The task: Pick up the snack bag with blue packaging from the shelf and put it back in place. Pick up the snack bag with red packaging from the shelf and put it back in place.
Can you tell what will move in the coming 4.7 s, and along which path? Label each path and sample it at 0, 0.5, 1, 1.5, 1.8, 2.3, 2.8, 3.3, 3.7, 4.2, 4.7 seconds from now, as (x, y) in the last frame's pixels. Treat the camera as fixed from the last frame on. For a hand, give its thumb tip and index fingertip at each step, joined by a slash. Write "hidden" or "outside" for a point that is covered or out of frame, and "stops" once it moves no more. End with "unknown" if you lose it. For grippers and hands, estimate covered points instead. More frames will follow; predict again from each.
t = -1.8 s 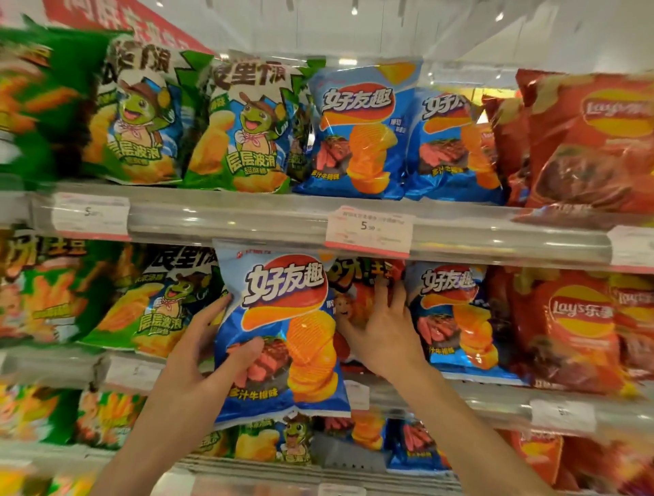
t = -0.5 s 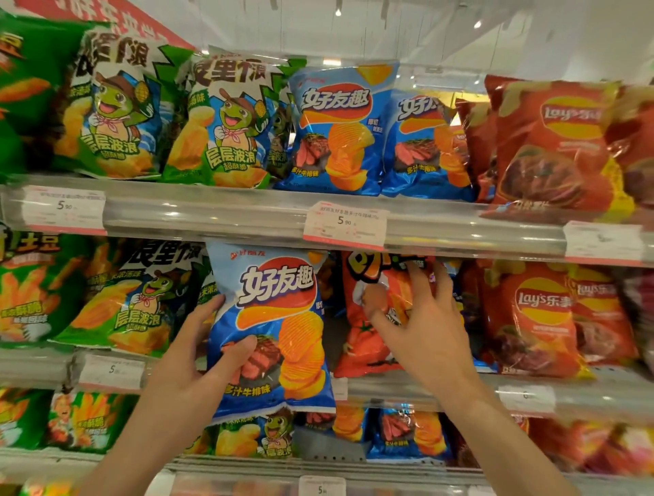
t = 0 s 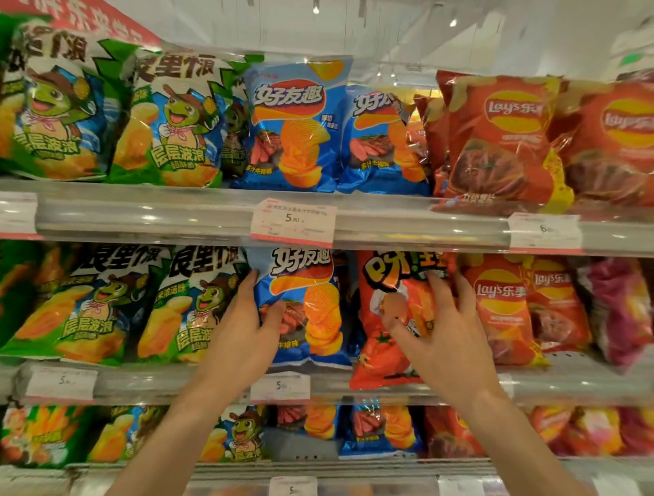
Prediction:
blue chip bag: (299, 304) (311, 309) (316, 308) (294, 295) (294, 295) (294, 295) (294, 295) hidden hidden hidden hidden
red tomato snack bag: (402, 319) (400, 321) (402, 321) (373, 339) (363, 345) (284, 397) outside outside outside outside outside
left hand: (279, 301)/(258, 264) (303, 306)/(285, 266) (324, 315)/(309, 278) (362, 296)/(346, 283) (343, 309)/(329, 290) (245, 365)/(236, 339) outside outside outside outside outside
right hand: (388, 312)/(428, 271) (387, 317)/(425, 279) (390, 315)/(426, 278) (361, 355)/(394, 284) (389, 334)/(409, 283) (307, 366)/(316, 334) outside outside outside outside outside

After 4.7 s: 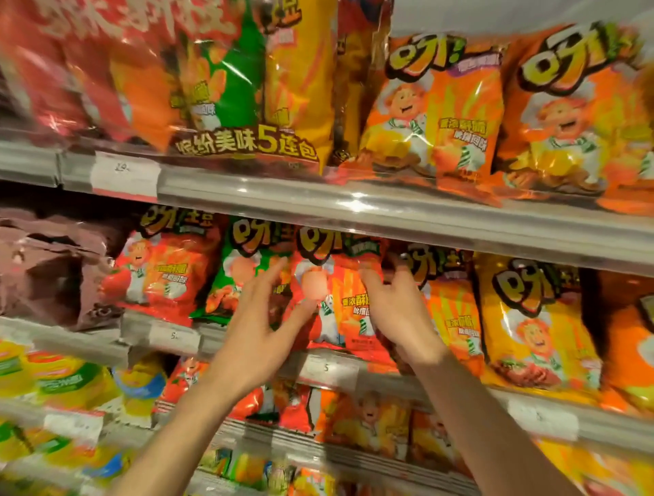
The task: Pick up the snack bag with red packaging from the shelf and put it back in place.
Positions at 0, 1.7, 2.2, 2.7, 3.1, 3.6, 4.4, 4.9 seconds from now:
red tomato snack bag: (340, 297) (350, 296) (351, 295) (317, 287) (311, 285) (323, 289) (306, 280) (244, 273)
green potato snack bag: (245, 271) (245, 271) (245, 271) (265, 275) (269, 274) (255, 274) (201, 272) (140, 285)
left hand: (313, 301)/(286, 254) (372, 314)/(350, 265) (313, 321)/(274, 274) (244, 275)/(222, 243) (257, 265)/(235, 239) (240, 253)/(212, 222) (170, 256)/(140, 208) (86, 279)/(77, 215)
right hand: (367, 265)/(376, 264) (425, 321)/(452, 289) (420, 337)/(453, 295) (303, 275)/(340, 258) (306, 274)/(349, 258) (300, 274)/(357, 259) (294, 263)/(344, 254) (219, 262)/(272, 252)

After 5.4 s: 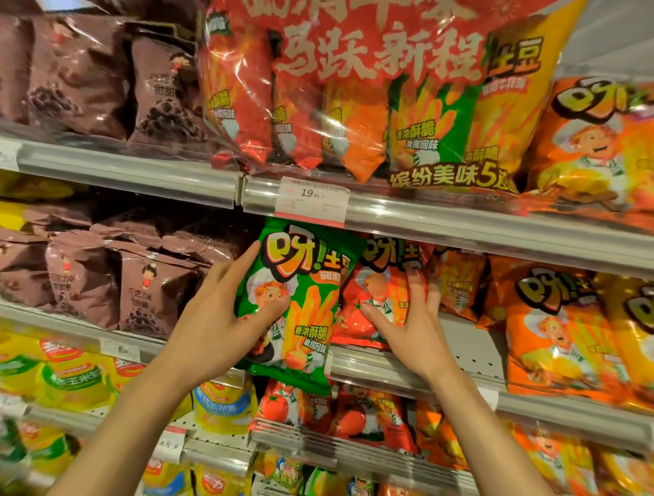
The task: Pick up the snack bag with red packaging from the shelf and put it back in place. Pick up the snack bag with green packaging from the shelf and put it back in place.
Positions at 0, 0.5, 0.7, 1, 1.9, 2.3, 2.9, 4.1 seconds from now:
red tomato snack bag: (380, 294) (378, 294) (383, 294) (419, 314) (385, 297) (377, 297) (391, 293) hidden
green potato snack bag: (296, 305) (302, 304) (314, 305) (365, 311) (483, 319) (471, 315) (477, 314) outside
left hand: (288, 299)/(256, 235) (295, 299)/(261, 237) (302, 301)/(271, 239) (353, 309)/(317, 248) (419, 304)/(406, 279) (409, 309)/(393, 281) (447, 303)/(425, 273) outside
right hand: (363, 307)/(405, 269) (351, 306)/(391, 271) (372, 295)/(404, 267) (422, 281)/(443, 255) (516, 287)/(541, 278) (501, 288)/(521, 283) (516, 285)/(540, 279) outside

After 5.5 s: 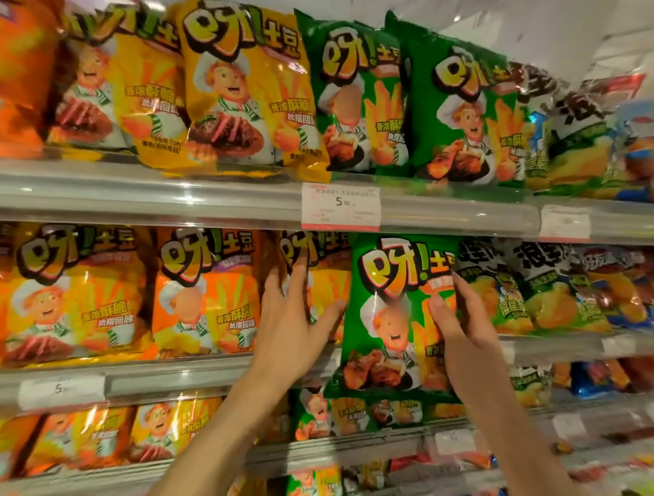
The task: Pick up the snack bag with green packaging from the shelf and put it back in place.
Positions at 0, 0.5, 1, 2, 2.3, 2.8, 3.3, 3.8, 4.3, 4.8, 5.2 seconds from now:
green potato snack bag: (402, 317) (432, 319) (448, 321) (342, 294) (323, 285) stops
yellow potato snack bag: (315, 286) (333, 291) (349, 292) (206, 328) (206, 325) (212, 323) (220, 324) (223, 331) (92, 358) outside outside
left hand: (342, 297)/(302, 251) (352, 293)/(307, 246) (368, 294)/(323, 241) (224, 350)/(157, 271) (225, 343)/(160, 268) (230, 344)/(168, 266) (241, 341)/(179, 265) (240, 349)/(174, 274) (110, 392)/(21, 312) outside outside
right hand: (437, 294)/(450, 264) (469, 307)/(470, 279) (488, 310)/(492, 284) (373, 274)/(391, 246) (344, 267)/(354, 266) (337, 275)/(354, 249) (314, 287)/(334, 252) (327, 291)/(341, 254) (242, 337)/(241, 324) (123, 306)/(212, 256) (142, 306)/(211, 257)

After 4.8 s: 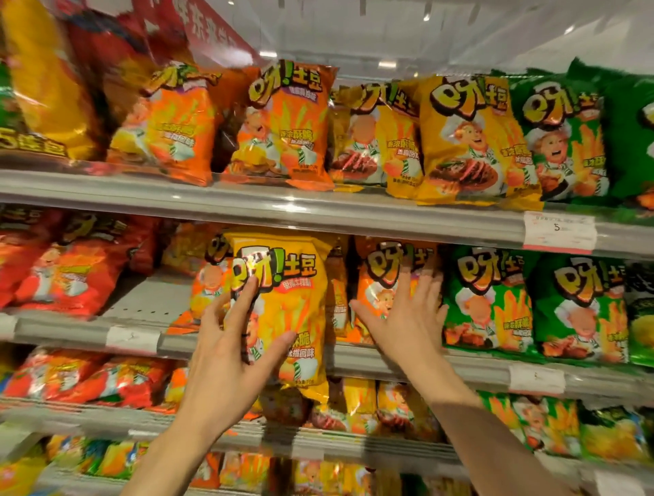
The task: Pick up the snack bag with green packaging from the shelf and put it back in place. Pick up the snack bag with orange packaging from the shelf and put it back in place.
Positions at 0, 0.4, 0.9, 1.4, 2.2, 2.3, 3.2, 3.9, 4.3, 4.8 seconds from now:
yellow potato snack bag: (278, 312) (266, 309) (285, 311) (348, 310) (402, 294) (401, 295) (392, 294) stops
orange potato snack bag: (393, 291) (392, 291) (396, 296) (476, 322) (539, 329) (538, 329) (524, 333) (506, 343) (506, 355) (332, 361)
left hand: (290, 338)/(252, 274) (274, 334)/(239, 269) (293, 336)/(255, 270) (363, 337)/(327, 275) (427, 304)/(390, 268) (427, 305)/(389, 269) (443, 304)/(422, 278) (463, 304)/(456, 290) (466, 327)/(458, 304) (304, 328)/(291, 305)
right hand: (354, 298)/(407, 266) (359, 300)/(405, 266) (366, 308)/(412, 251) (434, 348)/(484, 283) (485, 351)/(540, 298) (486, 352)/(540, 298) (481, 362)/(535, 304) (505, 351)/(550, 289) (530, 346)/(526, 312) (358, 343)/(372, 315)

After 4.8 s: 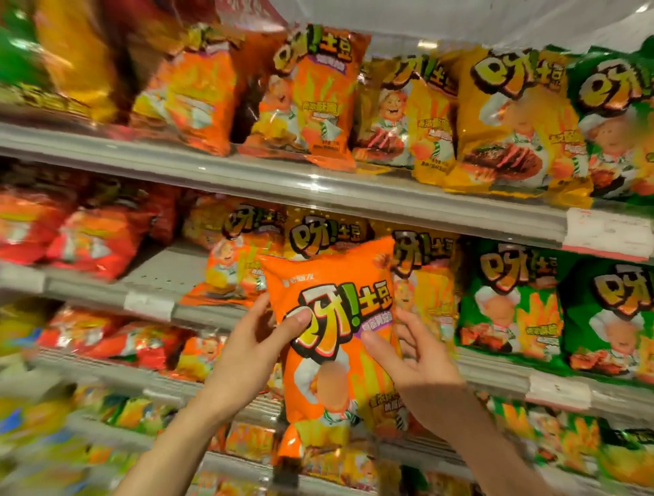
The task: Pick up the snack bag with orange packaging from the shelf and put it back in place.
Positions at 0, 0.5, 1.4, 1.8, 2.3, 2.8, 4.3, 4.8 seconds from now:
orange potato snack bag: (337, 348) (151, 310) (128, 266) (149, 252) (169, 236) (181, 242) (170, 240) (170, 240)
left hand: (311, 311)/(301, 286) (97, 277)/(113, 259) (91, 212)/(108, 223) (104, 229)/(128, 201) (110, 238)/(118, 197) (117, 263)/(131, 226) (51, 247)/(70, 229) outside
right hand: (366, 332)/(384, 305) (156, 287)/(176, 272) (123, 231)/(131, 239) (145, 223)/(163, 238) (177, 206)/(216, 213) (172, 220)/(212, 228) (121, 258)/(135, 237) outside/(27, 205)

